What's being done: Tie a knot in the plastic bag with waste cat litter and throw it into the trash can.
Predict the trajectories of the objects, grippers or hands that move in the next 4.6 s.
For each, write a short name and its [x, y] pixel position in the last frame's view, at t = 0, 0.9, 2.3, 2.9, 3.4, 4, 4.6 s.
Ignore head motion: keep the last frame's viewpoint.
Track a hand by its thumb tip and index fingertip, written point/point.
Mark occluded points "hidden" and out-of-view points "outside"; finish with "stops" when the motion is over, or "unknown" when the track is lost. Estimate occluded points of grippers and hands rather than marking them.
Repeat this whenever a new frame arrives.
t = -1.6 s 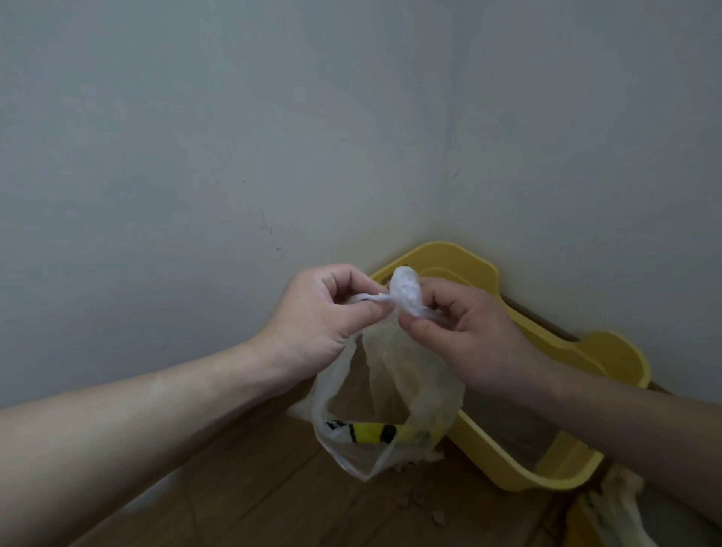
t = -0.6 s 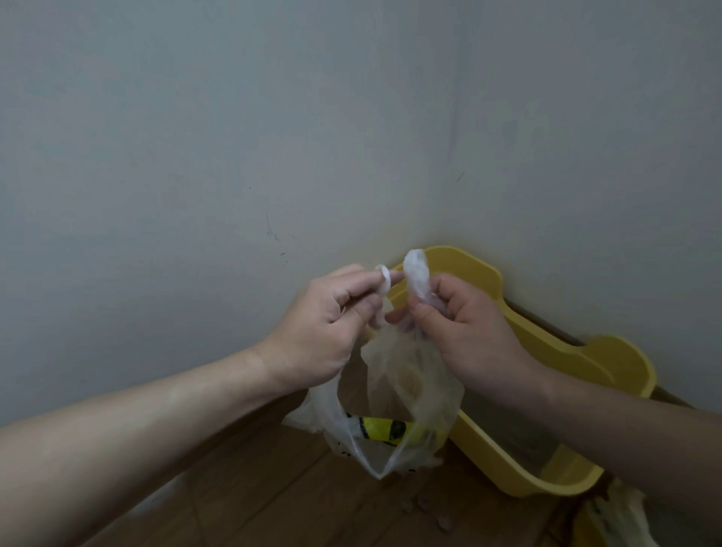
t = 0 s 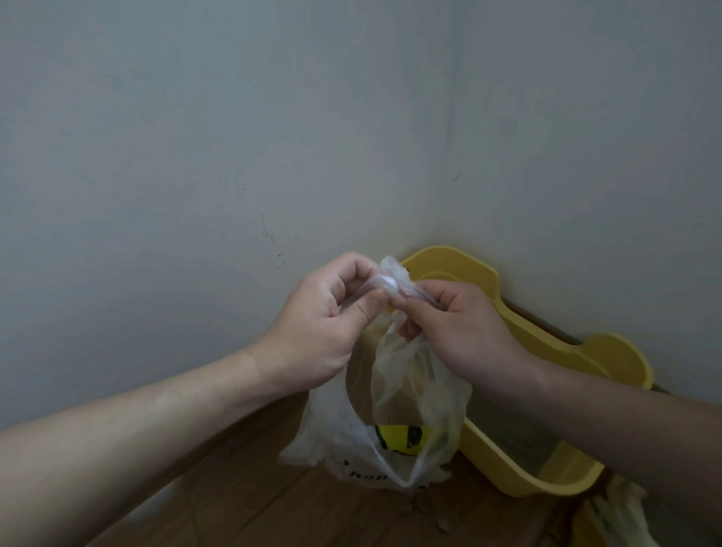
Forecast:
white plastic waste bag: [384, 420] [393, 435] [374, 416] [360, 409] [369, 405] [356, 347] [352, 357]
left hand: [393, 289]/[395, 292] [404, 299]/[394, 304] [380, 317]/[350, 318] [378, 301]/[359, 306] [381, 289]/[375, 301] [315, 262]/[300, 276] [286, 300]/[274, 316]
right hand: [399, 289]/[398, 323] [384, 315]/[376, 324] [381, 324]/[392, 318] [374, 319]/[368, 323] [394, 292]/[397, 314] [454, 260]/[466, 279] [489, 288]/[499, 306]

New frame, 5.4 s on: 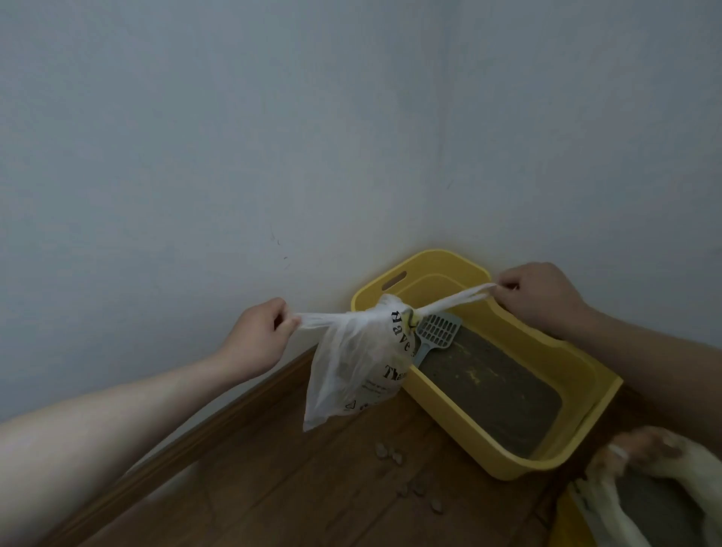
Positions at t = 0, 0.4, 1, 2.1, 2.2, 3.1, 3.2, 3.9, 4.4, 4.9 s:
white plastic waste bag: [359, 361] [358, 374] [365, 370] [378, 316] [381, 300] outside hidden hidden hidden hidden
left hand: [296, 313]/[285, 330] [332, 277]/[325, 293] [373, 275]/[379, 272] [407, 322]/[375, 260] [405, 310]/[373, 250] outside outside unknown
right hand: [491, 281]/[503, 302] [441, 263]/[440, 281] [365, 289]/[357, 273] [376, 212]/[378, 226] [389, 190]/[390, 203] unknown

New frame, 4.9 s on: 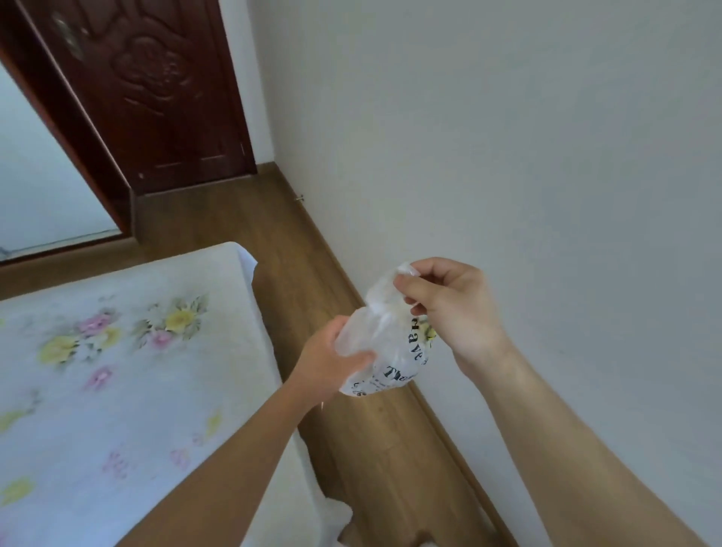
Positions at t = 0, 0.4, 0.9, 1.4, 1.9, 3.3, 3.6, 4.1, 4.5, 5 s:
white plastic waste bag: [386, 347] [353, 293] [275, 225] [253, 173] [196, 149] [85, 110] [41, 111] outside outside outside
left hand: [377, 352]/[365, 322] [351, 288]/[334, 273] [265, 213]/[250, 208] [243, 155]/[234, 151] [189, 130]/[179, 129] [83, 88]/[70, 87] [37, 89]/[24, 87] outside outside outside
right hand: [396, 279]/[395, 283] [359, 208]/[358, 210] [260, 136]/[258, 138] [236, 88]/[236, 92] [171, 71]/[171, 72] [52, 37]/[55, 39] outside/[1, 35] outside outside outside

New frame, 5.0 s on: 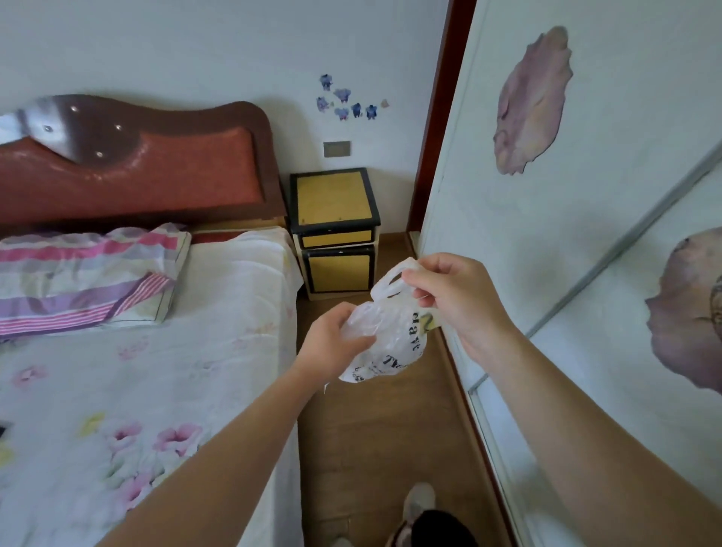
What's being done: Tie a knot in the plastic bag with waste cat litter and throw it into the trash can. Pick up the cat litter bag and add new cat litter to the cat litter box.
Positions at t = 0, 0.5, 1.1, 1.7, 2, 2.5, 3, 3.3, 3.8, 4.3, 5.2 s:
white plastic waste bag: [386, 336] [396, 262] [398, 285] [399, 313] [397, 311] [397, 312] [397, 312] [397, 312] [397, 312] [397, 312] hidden
left hand: [376, 335]/[371, 316] [386, 233]/[385, 221] [384, 256]/[386, 250] [392, 290]/[395, 285] [392, 290]/[390, 282] [393, 250]/[392, 244] [382, 198]/[384, 191] [386, 164]/[390, 160] [419, 171]/[425, 166] [493, 201]/[506, 195] [590, 388]/[620, 404]
right hand: [408, 272]/[404, 280] [406, 178]/[405, 184] [401, 218]/[401, 219] [407, 268]/[406, 270] [407, 277]/[408, 275] [412, 246]/[417, 249] [413, 200]/[420, 206] [423, 173]/[432, 176] [459, 179]/[472, 183] [527, 224]/[544, 233] [599, 483]/[635, 530]

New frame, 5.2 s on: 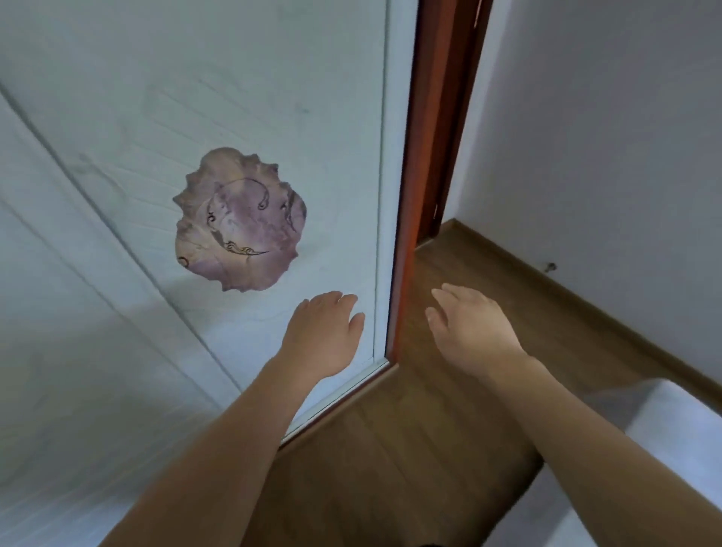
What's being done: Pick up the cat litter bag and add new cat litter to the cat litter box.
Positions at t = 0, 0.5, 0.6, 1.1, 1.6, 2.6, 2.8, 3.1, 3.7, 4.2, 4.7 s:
left hand: [356, 313]/[351, 299] [532, 276]/[523, 263] [553, 272]/[546, 258] [611, 212]/[609, 208] outside outside outside outside outside outside unknown
right hand: [429, 302]/[432, 290] [616, 290]/[615, 281] [641, 289]/[639, 285] [698, 247]/[699, 256] outside outside outside outside outside outside unknown

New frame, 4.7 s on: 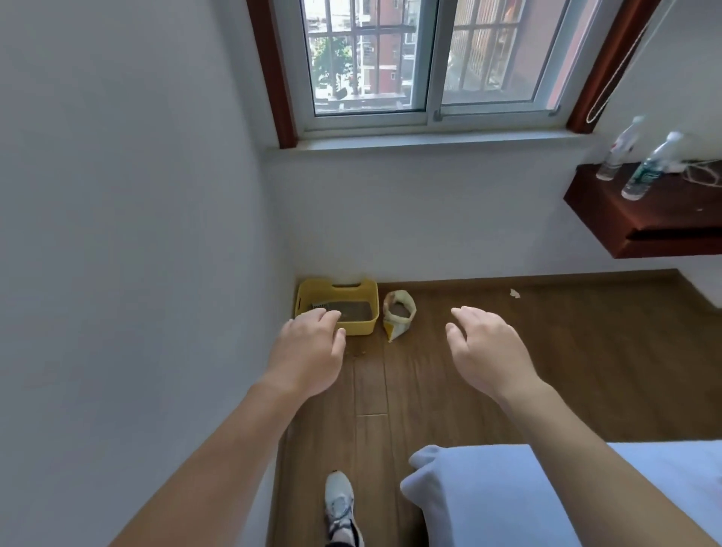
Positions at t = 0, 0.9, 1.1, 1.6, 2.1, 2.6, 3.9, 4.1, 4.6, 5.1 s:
left hand: [341, 325]/[340, 310] [415, 201]/[414, 202] [426, 191]/[423, 192] [419, 172]/[417, 174] [417, 180]/[411, 184] [406, 208]/[397, 208] [395, 311]/[388, 306] stops
right hand: [453, 324]/[453, 311] [482, 217]/[482, 219] [487, 199]/[488, 201] [468, 173]/[468, 176] [449, 174]/[445, 177] [429, 201]/[426, 201] [401, 295]/[396, 290] [401, 296]/[396, 290] [401, 296]/[395, 290] [405, 290]/[397, 286]

